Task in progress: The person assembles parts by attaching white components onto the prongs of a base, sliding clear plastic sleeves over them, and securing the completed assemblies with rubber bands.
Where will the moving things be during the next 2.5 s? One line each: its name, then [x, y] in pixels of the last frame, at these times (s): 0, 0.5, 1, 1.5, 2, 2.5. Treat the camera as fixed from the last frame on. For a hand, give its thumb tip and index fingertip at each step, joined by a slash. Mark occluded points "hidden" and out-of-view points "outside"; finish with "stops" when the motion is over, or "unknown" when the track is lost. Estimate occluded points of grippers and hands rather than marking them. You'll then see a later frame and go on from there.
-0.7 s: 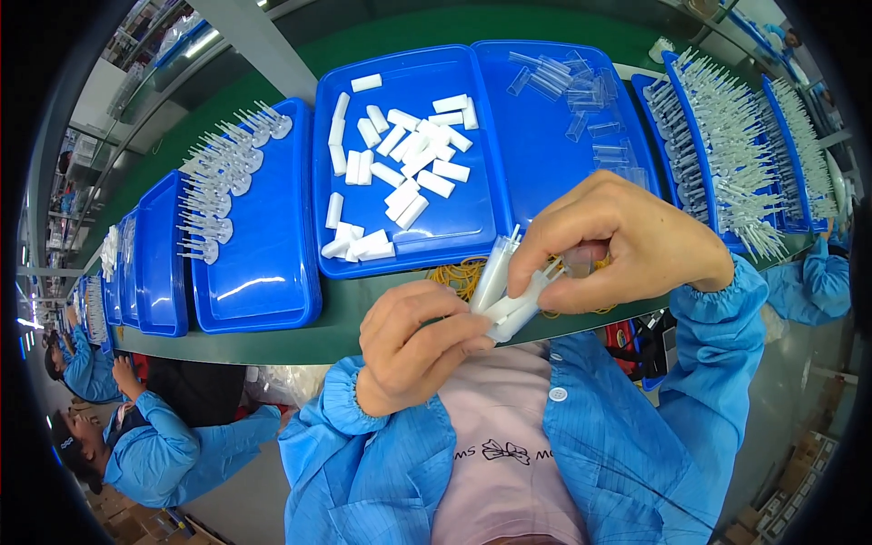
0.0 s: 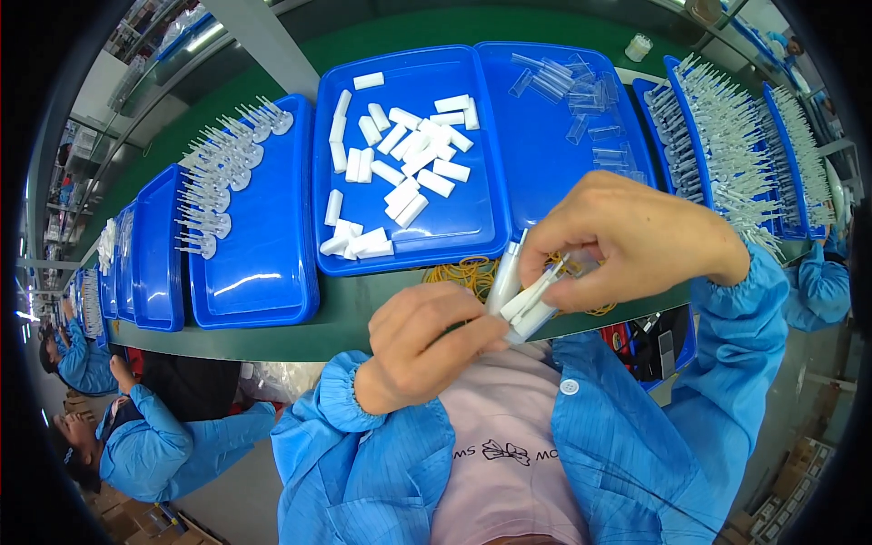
pronged base with white components: [518, 300] [496, 283] [507, 282] [499, 284] [501, 288] [487, 299]
clear plastic sleeve: [578, 263] [571, 254] [564, 244] [555, 232] [536, 251] [541, 188]
left hand: [495, 343]/[496, 322] [470, 336]/[481, 319] [482, 326]/[474, 303] [489, 324]/[464, 268] [493, 329]/[503, 291] [492, 342]/[465, 275]
right hand: [557, 301]/[535, 281] [542, 268]/[547, 256] [540, 274]/[514, 271] [534, 274]/[509, 260] [517, 299]/[506, 273] [533, 167]/[524, 162]

